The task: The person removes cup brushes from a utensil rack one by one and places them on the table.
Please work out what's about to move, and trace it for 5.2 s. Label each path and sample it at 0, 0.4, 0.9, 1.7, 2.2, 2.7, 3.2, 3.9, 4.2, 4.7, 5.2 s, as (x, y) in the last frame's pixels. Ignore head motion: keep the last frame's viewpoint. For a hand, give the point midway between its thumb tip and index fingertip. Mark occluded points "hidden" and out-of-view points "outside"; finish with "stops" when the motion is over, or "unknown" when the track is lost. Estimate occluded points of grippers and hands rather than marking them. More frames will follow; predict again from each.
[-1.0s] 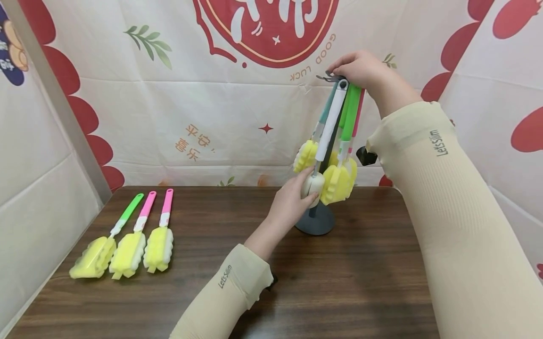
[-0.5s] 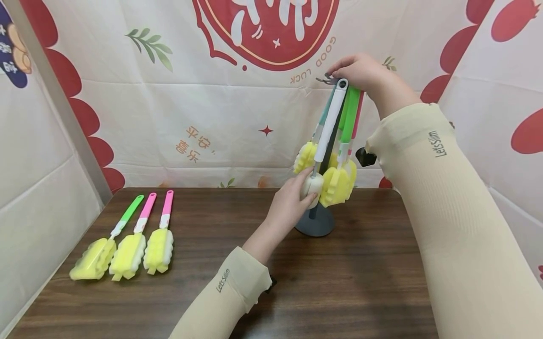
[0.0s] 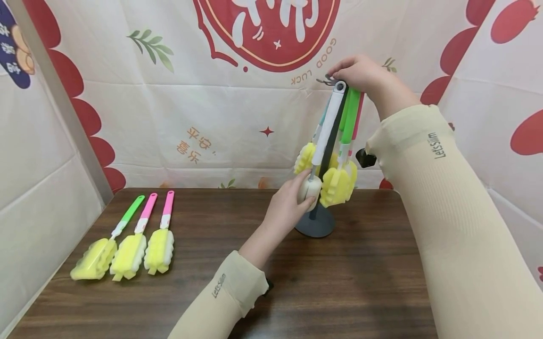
white cup brush with white sponge: (322, 147) (316, 151) (304, 162) (289, 173) (277, 180) (262, 183) (251, 188) (235, 191) (228, 194) (216, 199) (205, 204)
left hand: (322, 183) (317, 188) (307, 197) (293, 207) (283, 212) (270, 215) (260, 218) (244, 223) (237, 225) (226, 229) (215, 233)

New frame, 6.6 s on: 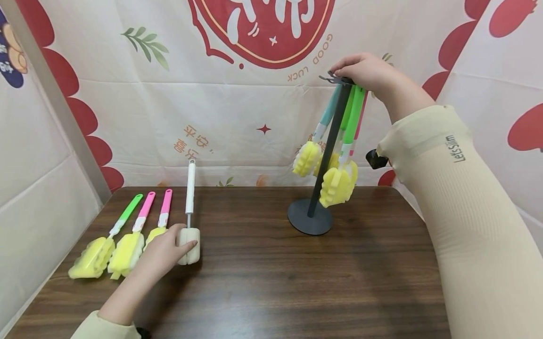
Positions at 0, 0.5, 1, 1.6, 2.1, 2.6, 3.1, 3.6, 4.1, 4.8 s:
white cup brush with white sponge: (189, 213) (185, 223) (186, 224) (185, 229) (185, 231) (185, 231) (185, 231) (184, 230) stops
left hand: (199, 236) (195, 245) (195, 244) (195, 245) (196, 245) (195, 245) (195, 244) (195, 242) (211, 232) (239, 217)

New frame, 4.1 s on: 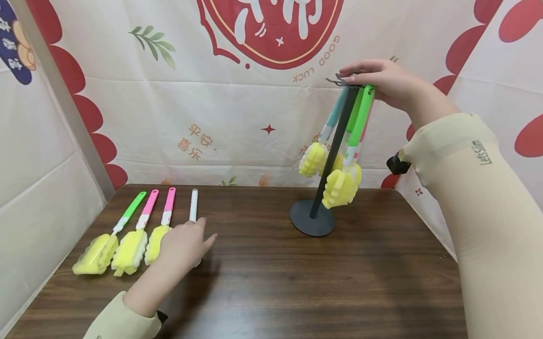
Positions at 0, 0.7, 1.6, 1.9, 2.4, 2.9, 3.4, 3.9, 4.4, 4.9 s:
green-handled yellow sponge brush: (351, 153) (351, 153) (351, 153) (351, 153) (351, 153) (351, 153) (351, 153) (351, 153) (351, 153) (341, 133)
left hand: (218, 230) (245, 216) (270, 204) (275, 201) (287, 198) (303, 189) (316, 184) (322, 179) stops
right hand: (351, 77) (351, 81) (352, 81) (351, 81) (349, 80) (350, 80) (351, 77) (356, 67) unknown

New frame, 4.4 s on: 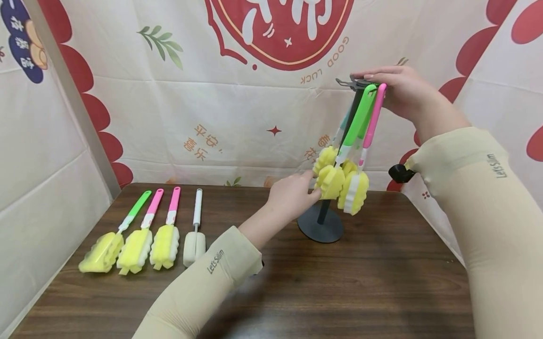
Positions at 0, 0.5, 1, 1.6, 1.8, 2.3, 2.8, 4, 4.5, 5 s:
green-handled yellow sponge brush: (345, 149) (345, 150) (348, 153) (348, 152) (349, 151) (348, 153) (348, 153) (355, 154) (357, 156) (354, 159)
left hand: (326, 183) (325, 183) (329, 186) (336, 175) (339, 175) (340, 180) (340, 182) (348, 187) (348, 189) (343, 193)

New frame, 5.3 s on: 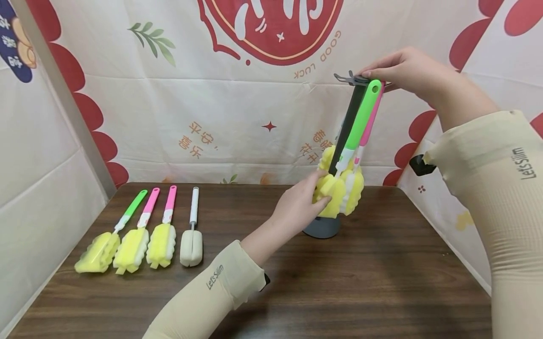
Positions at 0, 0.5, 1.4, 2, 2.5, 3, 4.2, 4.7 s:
green-handled yellow sponge brush: (347, 153) (343, 154) (316, 172) (298, 174) (289, 177) (274, 177) (253, 178) (241, 181)
left hand: (337, 186) (334, 188) (312, 205) (296, 208) (287, 209) (276, 211) (256, 208) (248, 208)

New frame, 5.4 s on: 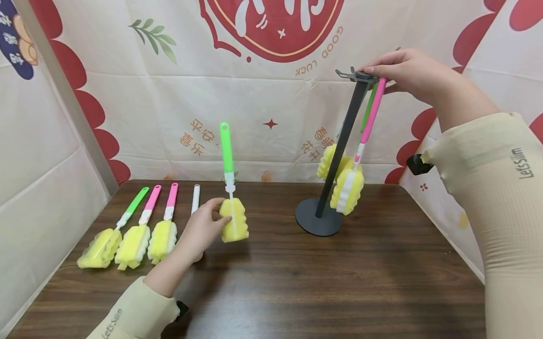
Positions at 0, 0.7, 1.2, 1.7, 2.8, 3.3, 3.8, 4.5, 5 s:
green-handled yellow sponge brush: (230, 183) (223, 192) (224, 200) (223, 205) (221, 210) (222, 213) (224, 214) (223, 219) (222, 221)
left hand: (237, 210) (228, 219) (228, 225) (226, 231) (224, 232) (224, 233) (227, 233) (224, 234) (222, 232)

